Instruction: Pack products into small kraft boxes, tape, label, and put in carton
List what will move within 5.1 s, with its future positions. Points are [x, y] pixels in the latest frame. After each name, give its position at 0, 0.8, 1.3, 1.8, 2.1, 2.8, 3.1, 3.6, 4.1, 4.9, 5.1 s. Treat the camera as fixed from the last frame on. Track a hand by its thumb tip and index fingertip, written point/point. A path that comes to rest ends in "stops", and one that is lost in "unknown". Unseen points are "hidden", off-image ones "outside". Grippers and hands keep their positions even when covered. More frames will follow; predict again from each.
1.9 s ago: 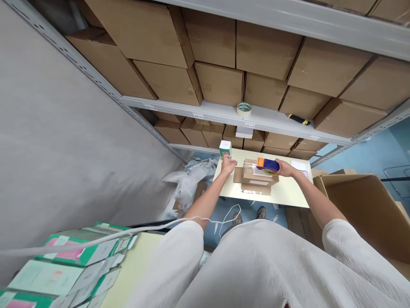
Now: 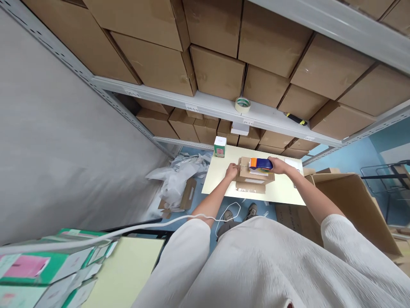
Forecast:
orange and blue tape dispenser: [261, 164] [262, 165] [280, 169] [284, 171] [291, 171] [288, 172] [291, 173] [290, 173] [282, 170] [286, 175] [284, 176]
left hand: [239, 167]/[236, 163] [247, 180]/[247, 160] stops
right hand: [265, 171]/[267, 165] [268, 173]/[266, 166] [286, 175]/[285, 169] [291, 178]/[289, 172] [298, 178]/[296, 173] [297, 177]/[292, 173] [298, 179]/[295, 174] [297, 179]/[294, 174] [284, 178]/[282, 172] [287, 179]/[287, 178] [283, 182]/[284, 180]

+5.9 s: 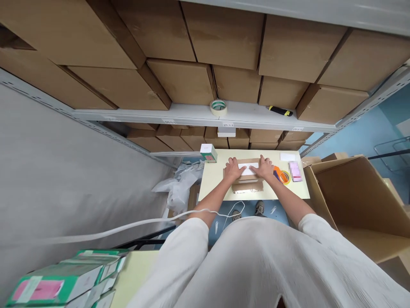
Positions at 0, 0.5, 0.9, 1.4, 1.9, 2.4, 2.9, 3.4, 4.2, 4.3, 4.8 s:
small kraft box: [249, 171] [250, 170] [250, 162] [250, 167] stops
left hand: [245, 167]/[236, 159] [235, 163]/[234, 157] [236, 169]/[234, 166] [237, 173]/[233, 165] [237, 167]/[227, 156] [232, 171]/[225, 163] [237, 166]/[239, 158] [240, 178]/[240, 157] [240, 179]/[239, 155] [240, 178]/[239, 155] [229, 170]/[230, 156]
right hand: [253, 165]/[262, 156] [263, 161]/[264, 157] [262, 169]/[266, 166] [264, 170]/[265, 170] [262, 165]/[267, 159] [268, 167]/[267, 164] [257, 162]/[252, 162] [258, 167]/[258, 167] [261, 174]/[256, 153] stops

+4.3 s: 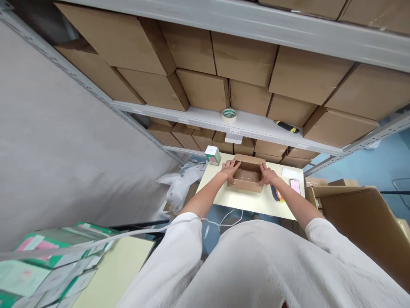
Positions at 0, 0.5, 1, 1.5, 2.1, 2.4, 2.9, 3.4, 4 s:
small kraft box: [248, 175] [249, 175] [250, 169] [253, 162] stops
left hand: [237, 186]/[240, 163] [228, 176]/[231, 162] [223, 185]/[225, 174] [203, 261]/[198, 246] outside outside outside outside outside
right hand: [258, 186]/[258, 164] [259, 186]/[258, 165] [252, 181]/[249, 167] [215, 236]/[205, 230] outside outside outside outside outside/[173, 297]

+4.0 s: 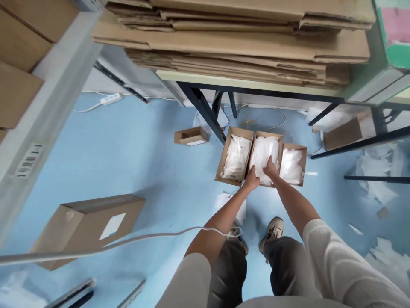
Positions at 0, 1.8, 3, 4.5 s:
white padding sheet: [264, 157] [355, 156] hidden outside
left hand: [257, 179]/[253, 164] [368, 231]/[373, 169] unknown
right hand: [262, 169]/[269, 157] outside/[407, 213] unknown

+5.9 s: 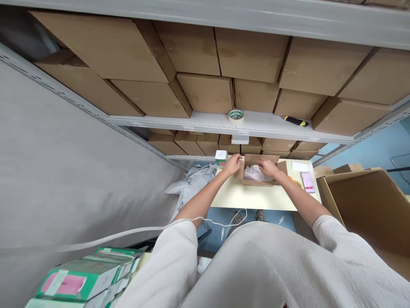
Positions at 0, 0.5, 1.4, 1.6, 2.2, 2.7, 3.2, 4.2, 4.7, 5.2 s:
green and white product box: [221, 157] [223, 159] [220, 156] [224, 151] [261, 164] [259, 171] [261, 176] hidden hidden hidden
left hand: [238, 162]/[243, 160] [219, 166]/[223, 159] [218, 164]/[219, 150] [224, 159]/[223, 147] [252, 168]/[252, 151] [248, 175]/[251, 166] [240, 170]/[240, 161] [248, 177]/[245, 165] [252, 179]/[256, 173] [255, 179]/[257, 170]
right hand: [260, 166]/[255, 166] [233, 163]/[230, 159] [219, 162]/[219, 155] [223, 158]/[225, 148] [270, 172]/[272, 163] [270, 175]/[269, 171] [286, 165]/[285, 165] [280, 168]/[277, 163] [277, 175]/[274, 172] [290, 188]/[292, 189]

